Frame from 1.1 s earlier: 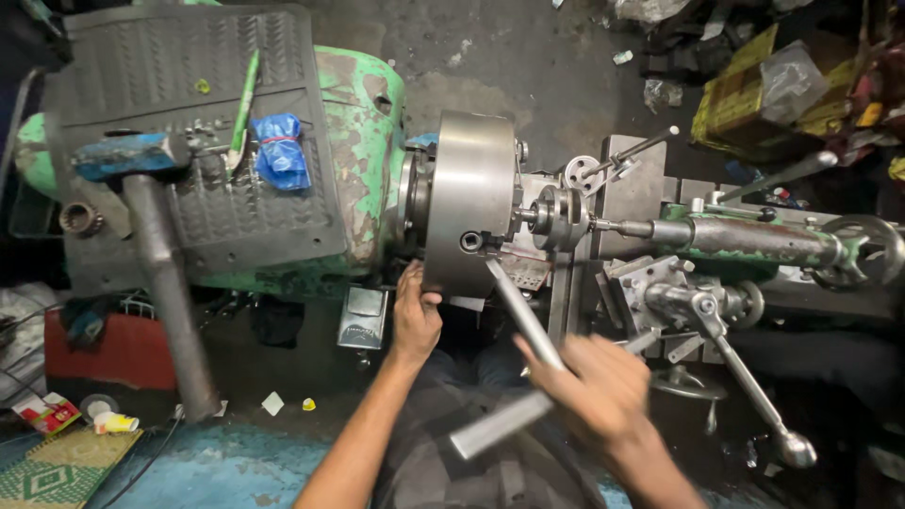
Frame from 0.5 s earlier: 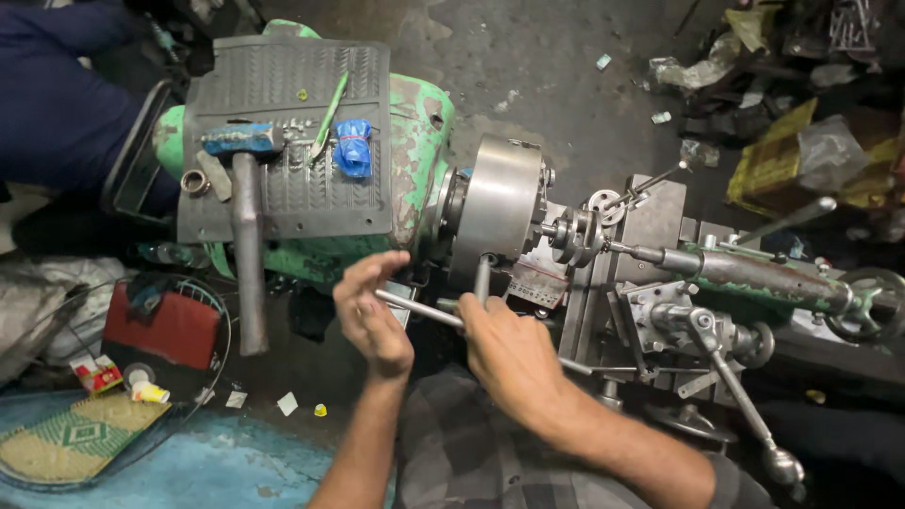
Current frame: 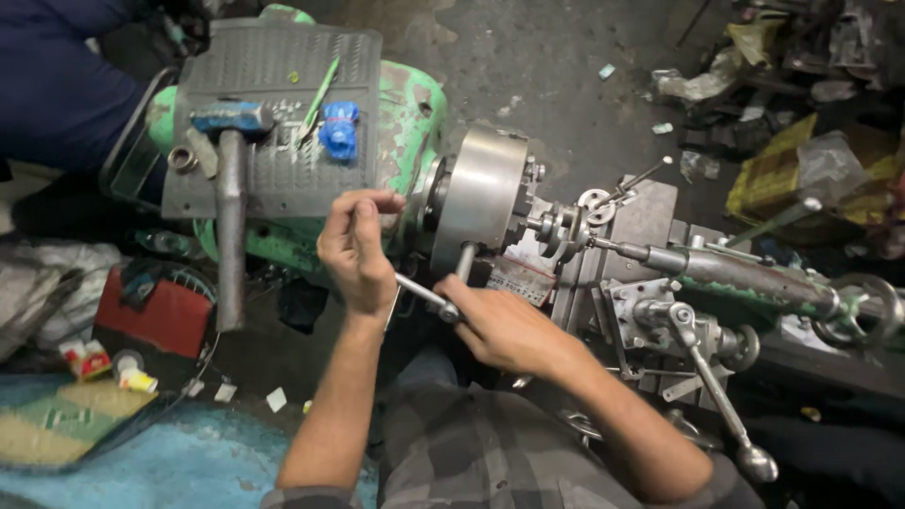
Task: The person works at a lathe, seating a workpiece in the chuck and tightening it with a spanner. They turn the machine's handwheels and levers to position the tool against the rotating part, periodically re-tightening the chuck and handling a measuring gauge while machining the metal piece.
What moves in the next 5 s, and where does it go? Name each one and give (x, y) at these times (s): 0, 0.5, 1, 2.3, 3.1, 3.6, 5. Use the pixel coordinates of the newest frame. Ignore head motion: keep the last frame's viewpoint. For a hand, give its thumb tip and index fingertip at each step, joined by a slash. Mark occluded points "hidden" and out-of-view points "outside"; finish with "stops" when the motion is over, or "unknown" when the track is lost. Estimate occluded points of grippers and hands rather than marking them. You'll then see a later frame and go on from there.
steel T-handle chuck key: (452, 294) (447, 313) (447, 329) (860, 432) (817, 428) (819, 440) (821, 482)
round steel lathe chuck: (481, 202) (478, 204) (483, 210) (474, 220) stops
left hand: (366, 209)/(385, 202) (371, 292)/(389, 301) (394, 329)/(399, 320) (384, 320)/(351, 288) (394, 317)/(364, 284) (395, 312)/(376, 288) (446, 194)/(467, 174)
right hand: (452, 331)/(443, 295) (486, 398)/(444, 336) (472, 405)/(439, 362) (832, 481)/(830, 493) (801, 459)/(813, 477) (790, 468)/(798, 499) outside

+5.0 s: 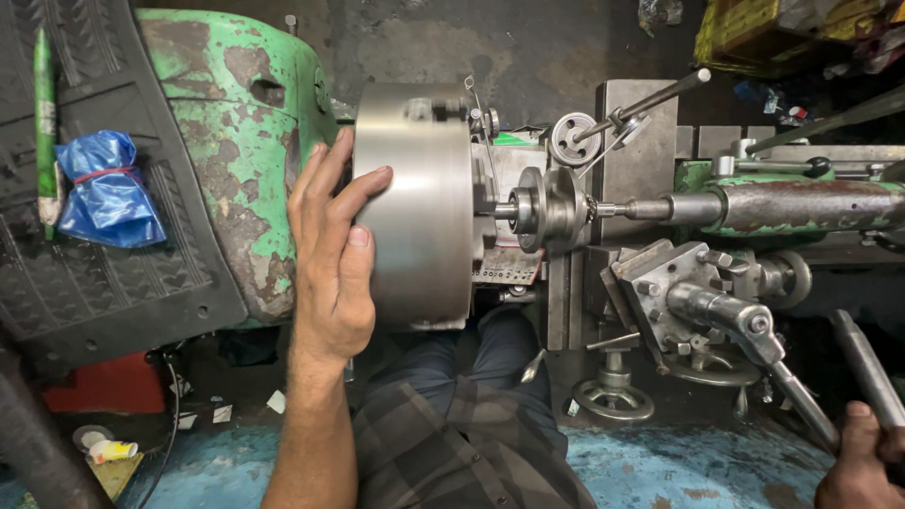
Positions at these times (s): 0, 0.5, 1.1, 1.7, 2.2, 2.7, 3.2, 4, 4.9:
steel T-handle chuck key: (877, 389) (875, 384) (885, 412) (461, 376) (427, 431) (430, 422) (435, 426) hidden outside
round steel lathe chuck: (414, 206) (416, 207) (427, 199) (445, 185) (425, 213) (429, 208) (435, 217) (419, 201) (419, 201)
left hand: (362, 231)/(386, 178) (365, 244)/(379, 190) (397, 316)/(383, 287) (396, 310)/(386, 299) (190, 443)/(261, 340) outside unknown
right hand: (852, 440)/(845, 459) (855, 439)/(851, 453) (819, 404)/(832, 409) (478, 433)/(444, 402) (452, 450)/(403, 398) (474, 465)/(421, 437) (450, 469)/(424, 458) outside outside/(889, 444)

